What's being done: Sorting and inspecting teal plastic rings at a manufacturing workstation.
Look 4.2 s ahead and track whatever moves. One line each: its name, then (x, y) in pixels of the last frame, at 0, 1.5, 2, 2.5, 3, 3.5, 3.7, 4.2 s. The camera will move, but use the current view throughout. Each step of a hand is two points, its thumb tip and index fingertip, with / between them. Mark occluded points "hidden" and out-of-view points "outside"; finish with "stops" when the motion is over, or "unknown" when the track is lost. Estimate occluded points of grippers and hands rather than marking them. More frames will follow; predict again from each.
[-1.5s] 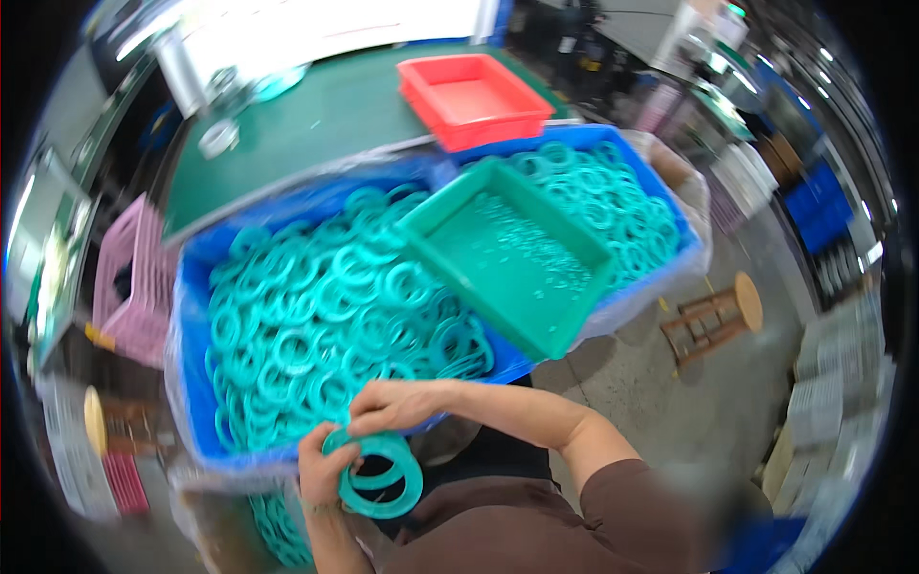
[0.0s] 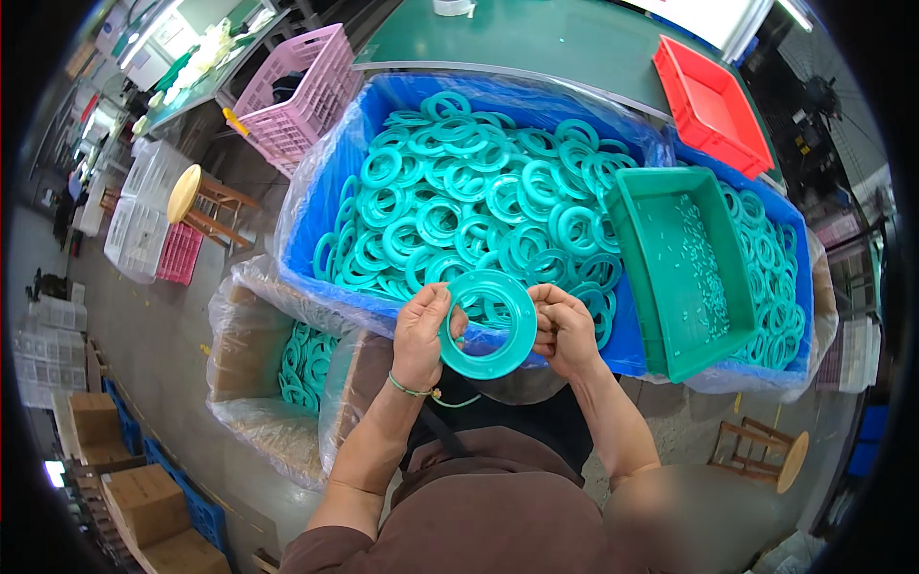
teal plastic ring: (487, 324) (442, 333) (472, 347) (468, 383) (451, 386) hidden hidden hidden
left hand: (443, 290)/(461, 292) (373, 310)/(396, 270) (437, 308)/(446, 327) (463, 333)/(459, 357) (437, 339)/(437, 360) (265, 382)/(259, 384) (294, 346)/(282, 338) (329, 316)/(326, 307)
right hand: (543, 297)/(525, 297) (477, 310)/(472, 308) (524, 317)/(505, 333) (482, 362)/(486, 362) (540, 343)/(530, 330) (634, 261)/(638, 240) (550, 259)/(530, 237) (534, 264)/(523, 254)

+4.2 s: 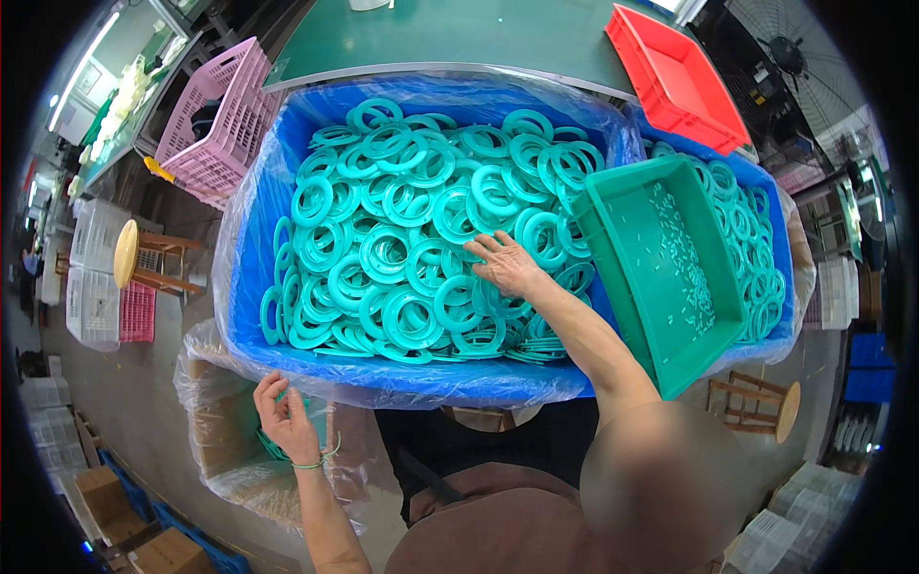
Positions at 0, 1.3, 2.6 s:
teal plastic ring: hidden (766, 427) (824, 310)
teal plastic ring: hidden (782, 452) (832, 329)
left hand: (291, 391)/(286, 382) (770, 433)/(758, 429) (830, 311)/(821, 307)
right hand: (498, 279)/(484, 270) (782, 449)/(792, 437) (829, 322)/(825, 318)

